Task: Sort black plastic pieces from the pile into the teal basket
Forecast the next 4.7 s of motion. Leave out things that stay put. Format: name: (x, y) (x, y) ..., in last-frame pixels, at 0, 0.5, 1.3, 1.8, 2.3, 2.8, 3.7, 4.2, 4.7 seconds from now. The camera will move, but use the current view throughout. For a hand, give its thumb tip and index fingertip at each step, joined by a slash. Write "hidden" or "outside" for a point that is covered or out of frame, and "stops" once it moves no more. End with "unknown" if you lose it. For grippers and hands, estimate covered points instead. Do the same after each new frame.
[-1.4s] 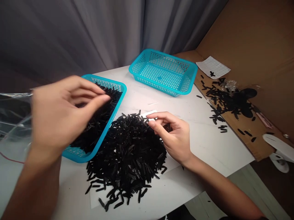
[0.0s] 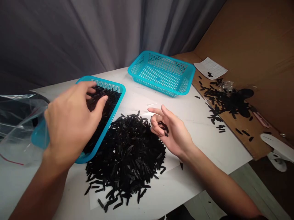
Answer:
small bunch of black plastic pieces: (164, 128) (155, 135) (167, 128) (167, 128) (158, 130) (155, 136) (166, 124) (168, 126) (169, 126)
left hand: (110, 97)/(104, 89) (140, 125)/(143, 127) (138, 121)/(141, 119) (141, 121)/(145, 122) (127, 108)/(123, 95) (140, 122)/(141, 124) (141, 119)/(141, 120) (141, 119)/(142, 121) (143, 120)/(143, 121)
right hand: (158, 106)/(148, 111) (153, 109)/(135, 120) (148, 120)/(146, 119) (148, 119)/(147, 123) (163, 106)/(148, 110) (151, 110)/(137, 115) (148, 118)/(148, 120) (148, 119)/(149, 120) (151, 117)/(152, 123)

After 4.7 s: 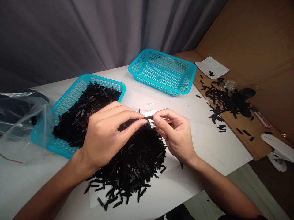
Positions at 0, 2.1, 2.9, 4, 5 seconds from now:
small bunch of black plastic pieces: (171, 125) (153, 140) (162, 135) (167, 130) hidden
left hand: (144, 119)/(144, 120) (154, 173)/(161, 162) (148, 124)/(155, 125) (102, 92)/(84, 59) (142, 121)/(146, 124)
right hand: (152, 116)/(153, 121) (154, 109)/(132, 111) (153, 112)/(146, 114) (162, 106)/(156, 108) (146, 118)/(143, 117)

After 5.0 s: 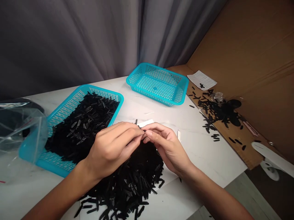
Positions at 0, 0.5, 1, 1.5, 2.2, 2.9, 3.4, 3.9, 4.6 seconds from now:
black plastic piece: hidden (147, 128) (147, 130) (146, 133) (142, 135) (148, 133) (148, 134) hidden hidden
left hand: (139, 134)/(143, 138) (138, 130)/(140, 130) (140, 131)/(140, 129) (144, 133)/(139, 132) (143, 134)/(144, 133) (145, 134)/(143, 135) (143, 135)/(144, 139) (145, 144)/(145, 134) (136, 147)/(139, 145)
right hand: (144, 131)/(141, 130) (151, 127)/(150, 128) (150, 129)/(149, 132) (148, 132)/(146, 136) (143, 137)/(143, 134) (152, 133)/(153, 133) (151, 134)/(152, 134) (196, 101)/(189, 99) (149, 136)/(142, 133)

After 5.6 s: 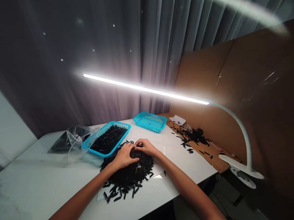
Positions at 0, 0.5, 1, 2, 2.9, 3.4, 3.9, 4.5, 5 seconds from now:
handful of black plastic pieces: hidden hidden hidden (140, 143) (144, 135) (148, 134) (150, 132) (149, 132) (143, 139)
right hand: (133, 148)/(132, 143) (134, 143)/(134, 139) (133, 142)/(132, 139) (142, 134)/(139, 135) (139, 132)/(135, 131) (140, 131)/(139, 131) (142, 130)/(141, 130) (142, 130)/(141, 131) (143, 128)/(134, 134)

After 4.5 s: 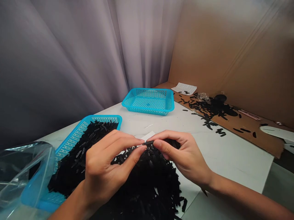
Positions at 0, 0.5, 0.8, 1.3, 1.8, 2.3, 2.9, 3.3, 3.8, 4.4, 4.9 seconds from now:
handful of black plastic pieces: (172, 144) (157, 158) (162, 158) (169, 147) (168, 147) (168, 148) (159, 170) (159, 170) (160, 168) (166, 153) (172, 147)
black plastic piece: hidden hidden hidden hidden hidden hidden hidden hidden hidden (140, 151) (147, 146)
left hand: (141, 143)/(142, 145) (142, 151)/(148, 146) (142, 149)/(145, 149) (139, 145)/(141, 144) (139, 146)/(140, 147) (138, 147)/(142, 150) (146, 159)/(150, 154) (150, 162)/(154, 161) (148, 162)/(150, 166) (133, 149)/(134, 156) (139, 150)/(142, 151)
right hand: (151, 139)/(147, 143) (149, 130)/(131, 148) (145, 137)/(136, 145) (147, 144)/(145, 146) (147, 145)/(146, 146) (145, 148)/(146, 147) (146, 136)/(134, 166) (146, 137)/(154, 175) (144, 138)/(145, 167) (142, 154)/(142, 152) (147, 147)/(150, 146)

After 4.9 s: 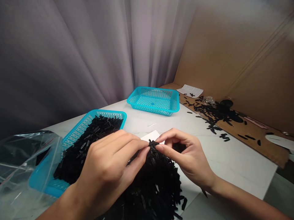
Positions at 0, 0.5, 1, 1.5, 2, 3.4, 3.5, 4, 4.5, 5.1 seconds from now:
handful of black plastic pieces: (179, 147) (180, 147) (173, 145) (157, 157) (167, 162) (176, 146) (174, 145) (170, 149) (177, 151) (167, 150)
black plastic piece: hidden hidden hidden hidden (150, 147) (147, 136) (127, 123) hidden hidden hidden
left hand: (146, 147)/(149, 149) (147, 147)/(150, 149) (111, 121)/(110, 117) (149, 151)/(155, 150) (148, 149)/(146, 148) (138, 136)/(140, 136) (124, 125)/(126, 123) (143, 147)/(151, 143) (146, 147)/(146, 148) (120, 123)/(116, 112)
right hand: (153, 145)/(156, 145) (154, 144)/(156, 145) (163, 125)/(157, 133) (152, 136)/(147, 142) (150, 140)/(157, 154) (154, 140)/(152, 139) (153, 137)/(150, 136) (148, 146)/(147, 143) (154, 145)/(153, 147) (156, 131)/(150, 137)

